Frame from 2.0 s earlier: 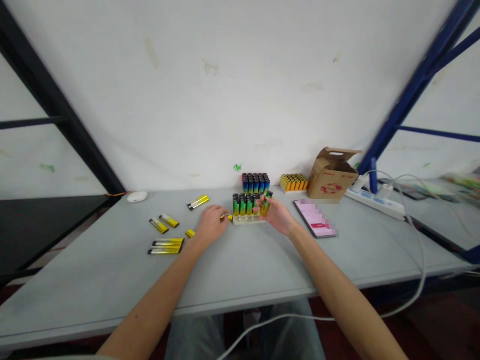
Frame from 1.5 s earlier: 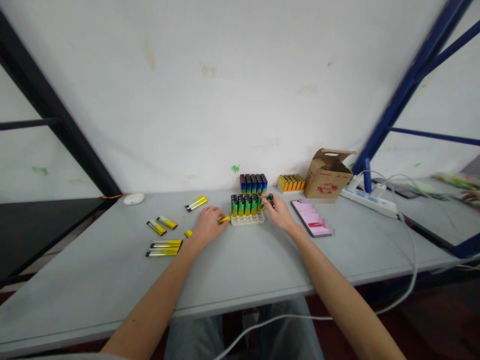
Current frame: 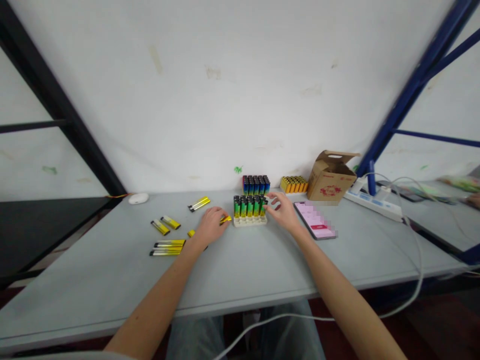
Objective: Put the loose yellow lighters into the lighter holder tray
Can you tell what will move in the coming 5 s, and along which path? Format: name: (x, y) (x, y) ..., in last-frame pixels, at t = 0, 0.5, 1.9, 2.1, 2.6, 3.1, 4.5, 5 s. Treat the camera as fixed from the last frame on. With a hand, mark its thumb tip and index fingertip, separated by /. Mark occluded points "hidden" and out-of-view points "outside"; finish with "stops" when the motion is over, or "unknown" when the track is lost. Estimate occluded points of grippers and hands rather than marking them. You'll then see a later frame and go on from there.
yellow and silver lighter: (226, 219) (226, 219) (226, 219) (223, 216) (223, 206) (248, 219) (277, 207) (269, 209)
right hand: (266, 206)/(266, 198) (266, 207)/(264, 198) (259, 214)/(262, 195) (259, 214)/(263, 196) (262, 207)/(263, 198) (245, 217)/(246, 223) (275, 195)/(280, 213) (274, 195)/(271, 205)

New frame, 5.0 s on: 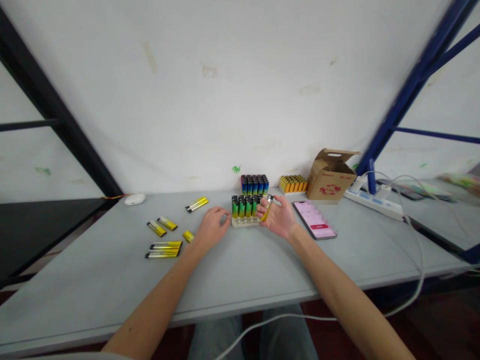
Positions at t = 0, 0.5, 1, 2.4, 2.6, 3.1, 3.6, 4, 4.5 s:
yellow and silver lighter: (267, 209) (268, 210) (264, 211) (265, 210) (262, 210) (260, 205) (242, 214) (237, 216) (234, 215)
right hand: (273, 194)/(269, 205) (267, 199)/(269, 211) (264, 205)/(264, 211) (265, 199)/(259, 204) (262, 201)/(258, 204) (260, 201)/(255, 196) (242, 216)/(239, 212) (237, 216)/(240, 211) (236, 213)/(233, 207)

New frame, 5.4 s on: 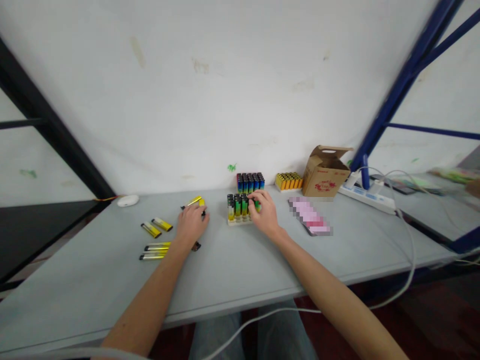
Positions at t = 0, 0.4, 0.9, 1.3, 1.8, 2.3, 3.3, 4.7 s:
yellow and silver lighter: (199, 203) (208, 207) (206, 208) (228, 218) (243, 206) (253, 206) (261, 204) (252, 207)
left hand: (206, 214)/(206, 208) (202, 214)/(208, 205) (197, 198)/(198, 190) (222, 207)/(226, 197) (218, 205)/(213, 191) (218, 212)/(217, 207) (220, 215)/(219, 212) (221, 215)/(219, 212)
right hand: (252, 202)/(247, 199) (252, 203)/(247, 201) (243, 210)/(238, 208) (228, 228)/(225, 225) (239, 206)/(238, 209) (247, 201)/(244, 201) (258, 192)/(262, 206) (248, 199)/(245, 201)

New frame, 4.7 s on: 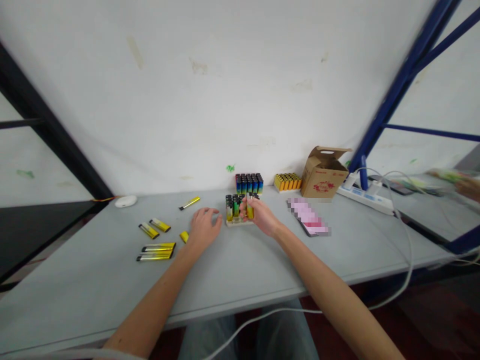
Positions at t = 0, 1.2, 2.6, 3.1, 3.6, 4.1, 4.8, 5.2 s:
yellow and silver lighter: (250, 208) (238, 212) stops
yellow and silver lighter: (190, 203) (190, 203) (199, 207) (208, 208) (218, 203) (235, 213) (260, 206) (260, 205)
left hand: (219, 216)/(218, 213) (222, 218)/(221, 214) (198, 213)/(198, 209) (205, 211)/(205, 201) (217, 208)/(213, 194) (233, 217)/(225, 197) (220, 211)/(221, 205) (221, 211)/(221, 204)
right hand: (246, 199)/(243, 202) (239, 214)/(236, 205) (247, 207)/(246, 196) (246, 206)/(246, 197) (235, 218)/(233, 203) (232, 220)/(228, 217) (260, 190)/(261, 207) (259, 193)/(261, 208)

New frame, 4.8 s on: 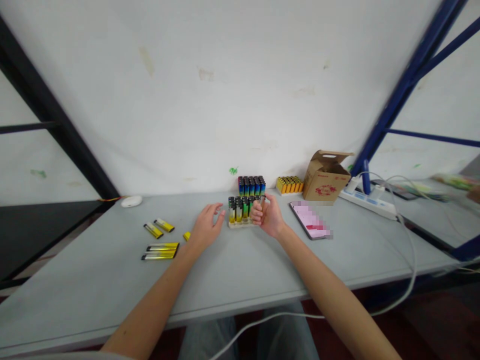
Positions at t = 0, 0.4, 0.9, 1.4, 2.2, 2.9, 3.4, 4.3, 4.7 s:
right hand: (263, 192)/(263, 209) (261, 195)/(263, 210) (260, 195)/(260, 209) (258, 196)/(255, 209) (254, 203)/(255, 211) (256, 202)/(256, 211) (254, 204)/(255, 210) (254, 201)/(252, 212) (257, 196)/(254, 200)

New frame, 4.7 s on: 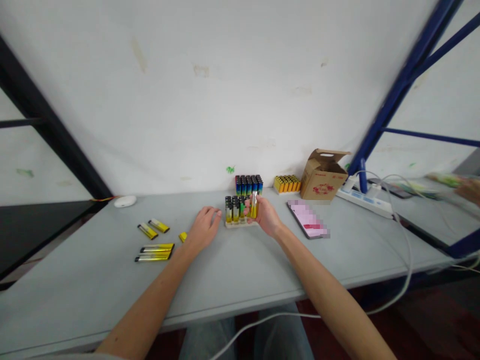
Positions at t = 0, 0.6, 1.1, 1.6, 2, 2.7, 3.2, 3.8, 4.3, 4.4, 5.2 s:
yellow and silver lighter: (254, 205) (244, 212) stops
yellow and silver lighter: (183, 237) (183, 237) (183, 237) (183, 237) (206, 232) (210, 218) (227, 221) (255, 203) stops
left hand: (220, 212)/(222, 214) (220, 213)/(222, 213) (220, 212)/(222, 213) (205, 212)/(204, 210) (204, 204)/(209, 199) (212, 222)/(208, 219) (229, 215)/(237, 221) (232, 211)/(242, 227) (219, 204)/(225, 219) (217, 203)/(223, 218) (211, 201)/(216, 213)
right hand: (254, 196)/(251, 199) (242, 210)/(240, 206) (244, 213)/(243, 206) (249, 207)/(245, 199) (252, 204)/(249, 200) (254, 204)/(250, 201) (240, 210)/(234, 207) (255, 191)/(246, 203) (254, 192)/(252, 205) (257, 191)/(258, 207) (255, 198)/(256, 209)

